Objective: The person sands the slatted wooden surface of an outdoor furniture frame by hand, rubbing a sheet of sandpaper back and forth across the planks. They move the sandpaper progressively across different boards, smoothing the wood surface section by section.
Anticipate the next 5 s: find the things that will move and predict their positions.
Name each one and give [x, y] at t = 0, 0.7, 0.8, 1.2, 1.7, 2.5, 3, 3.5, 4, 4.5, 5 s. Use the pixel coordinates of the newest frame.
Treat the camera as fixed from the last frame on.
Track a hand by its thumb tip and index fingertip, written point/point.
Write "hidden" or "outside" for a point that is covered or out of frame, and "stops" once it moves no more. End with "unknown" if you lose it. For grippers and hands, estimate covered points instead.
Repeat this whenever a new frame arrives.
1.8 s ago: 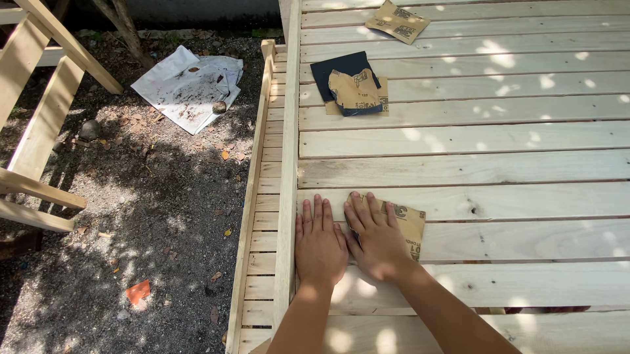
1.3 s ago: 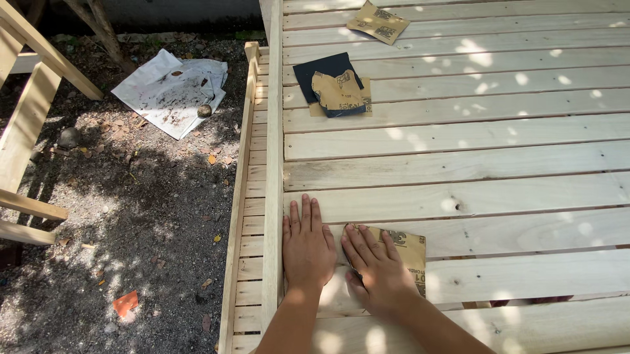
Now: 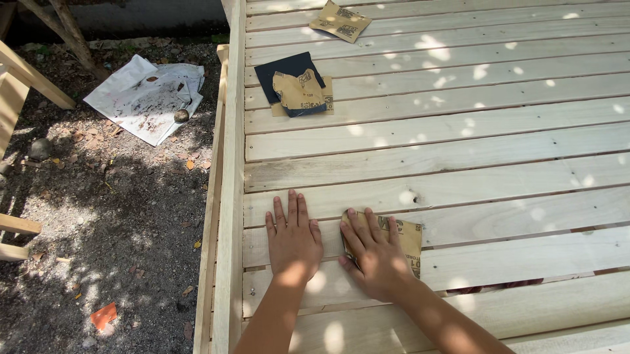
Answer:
folded tan sandpaper sheet: [386, 245] [405, 203] [401, 187] [421, 246] [403, 256] [372, 225] [367, 253] [368, 241] [367, 205] [370, 190] [384, 245]
left hand: [313, 220]/[298, 194] [339, 222]/[325, 195] [338, 221]/[323, 194] [336, 219]/[321, 190] [316, 224]/[303, 197] [299, 225]/[283, 198] [296, 220]/[284, 196] [300, 220]/[287, 194] stops
right hand: [343, 254]/[346, 216] [360, 206]/[364, 177] [356, 185]/[364, 157] [372, 255]/[375, 217] [357, 272]/[360, 233] [324, 232]/[330, 196] [319, 266]/[321, 227] [322, 252]/[327, 215] [320, 209]/[327, 177] [324, 189]/[334, 162] [335, 255]/[341, 216]

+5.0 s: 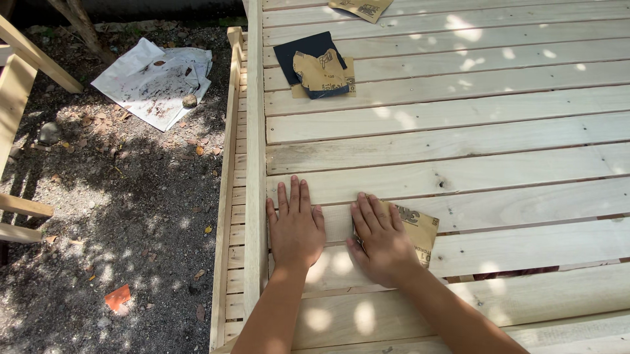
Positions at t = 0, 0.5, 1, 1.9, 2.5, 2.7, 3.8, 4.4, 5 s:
folded tan sandpaper sheet: [400, 231] [410, 256] [413, 219] [426, 225] [418, 241] [410, 184] [421, 227] [417, 228] [418, 239]
left hand: [317, 207]/[301, 181] [311, 206]/[296, 180] [337, 211]/[316, 186] [346, 214]/[325, 187] [346, 211]/[324, 185] [348, 210]/[326, 184] stops
right hand: [351, 240]/[357, 202] [360, 266]/[364, 226] [363, 227]/[368, 191] [377, 237]/[382, 199] [372, 257]/[372, 217] [362, 189]/[369, 157] [373, 241]/[374, 202] [370, 235]/[370, 198] [373, 257]/[370, 217]

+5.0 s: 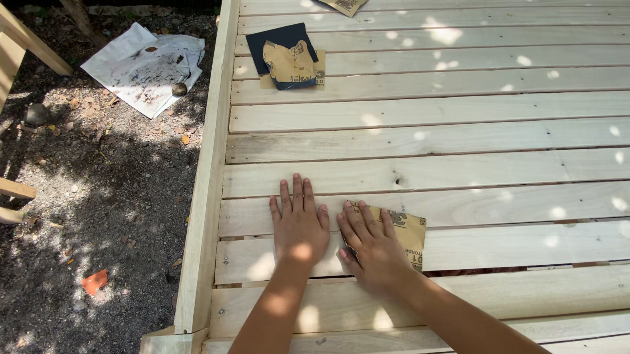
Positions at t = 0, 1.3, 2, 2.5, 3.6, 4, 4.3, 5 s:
folded tan sandpaper sheet: [386, 237] [406, 230] [408, 214] [413, 248] [378, 186] [376, 182] [400, 252] [412, 233]
left hand: [324, 206]/[304, 178] [322, 207]/[304, 179] [322, 207]/[304, 179] [322, 205]/[304, 178] [325, 205]/[306, 178] [325, 203]/[307, 175] [321, 208]/[309, 181] [273, 226]/[271, 204]
right hand: [341, 252]/[341, 213] [358, 239]/[360, 200] [361, 220]/[365, 185] [366, 257]/[369, 218] [331, 192]/[336, 158] [332, 188]/[335, 158] [374, 269]/[354, 253] [389, 263]/[393, 254]

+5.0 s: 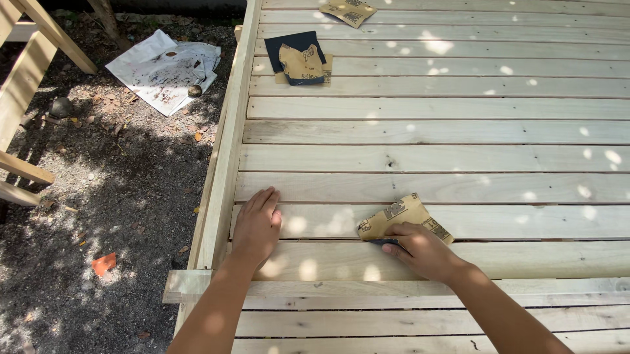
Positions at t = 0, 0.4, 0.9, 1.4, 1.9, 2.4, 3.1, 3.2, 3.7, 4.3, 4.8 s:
folded tan sandpaper sheet: [405, 222] [372, 221] [310, 215] [318, 215] [370, 215] [345, 202] [307, 190] [318, 209] [316, 198] [321, 200] [314, 179]
left hand: [278, 210]/[277, 191] [313, 237]/[320, 217] [244, 206]/[237, 177] [249, 196]/[233, 172] [251, 196]/[237, 174] [286, 199]/[276, 175] [310, 196]/[311, 172] [314, 229]/[322, 190] [351, 213]/[343, 184] [353, 212]/[344, 183] [348, 187]/[337, 160]
right hand: [383, 248]/[387, 242] [351, 248]/[352, 238] [283, 240]/[280, 230] [295, 237]/[292, 228] [349, 235]/[345, 231] [351, 194]/[336, 201] [383, 165]/[367, 161] [387, 174]/[378, 167] [362, 196]/[366, 178] [360, 195]/[365, 178] [357, 200]/[367, 178]

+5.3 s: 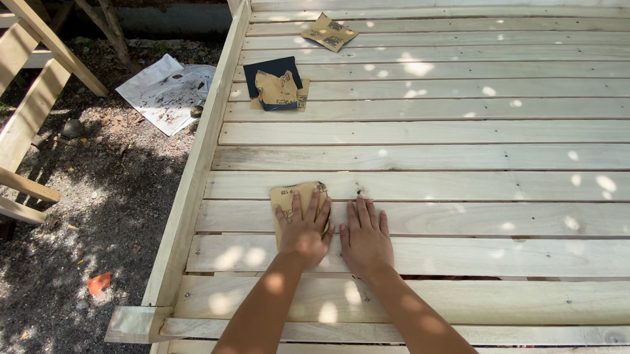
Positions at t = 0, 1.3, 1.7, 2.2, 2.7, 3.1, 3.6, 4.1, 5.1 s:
folded tan sandpaper sheet: [300, 215] [311, 196] [318, 256] [318, 244] [307, 215] [289, 215] [286, 259] [292, 221] [298, 238]
left hand: [330, 227]/[325, 199] [345, 205]/[333, 177] [353, 266]/[349, 233] [351, 261]/[344, 227] [337, 229]/[329, 200] [320, 218]/[311, 189] [320, 267]/[314, 233] [320, 234]/[310, 205] [336, 250]/[332, 216]
right hand: [342, 225]/[352, 202] [358, 224]/[364, 197] [357, 220]/[369, 192] [361, 214]/[371, 187] [352, 212]/[362, 189] [332, 210]/[342, 187] [332, 209]/[345, 184] [335, 206]/[346, 181] [333, 206]/[343, 186]

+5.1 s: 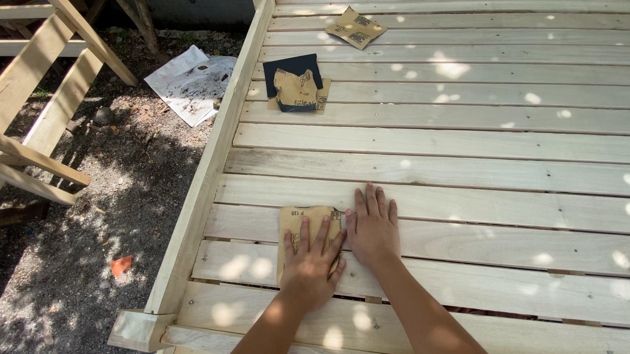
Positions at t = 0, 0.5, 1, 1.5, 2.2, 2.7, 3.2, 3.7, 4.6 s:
folded tan sandpaper sheet: [309, 245] [322, 246] [327, 174] [322, 209] [283, 210] [267, 257] [284, 219] [296, 180] [294, 224]
left hand: [347, 259]/[346, 225] [356, 264]/[351, 228] [358, 182]/[349, 158] [359, 222]/[344, 191] [313, 218]/[302, 189] [295, 274]/[286, 239] [312, 237]/[314, 208] [327, 186]/[320, 162] [328, 242]/[319, 212]
right hand: [348, 211]/[360, 189] [364, 209]/[373, 187] [374, 212]/[380, 188] [369, 213]/[376, 190] [324, 216]/[331, 191] [327, 207]/[339, 184] [335, 203]/[344, 182] [338, 200]/[348, 182] [350, 210]/[359, 187]

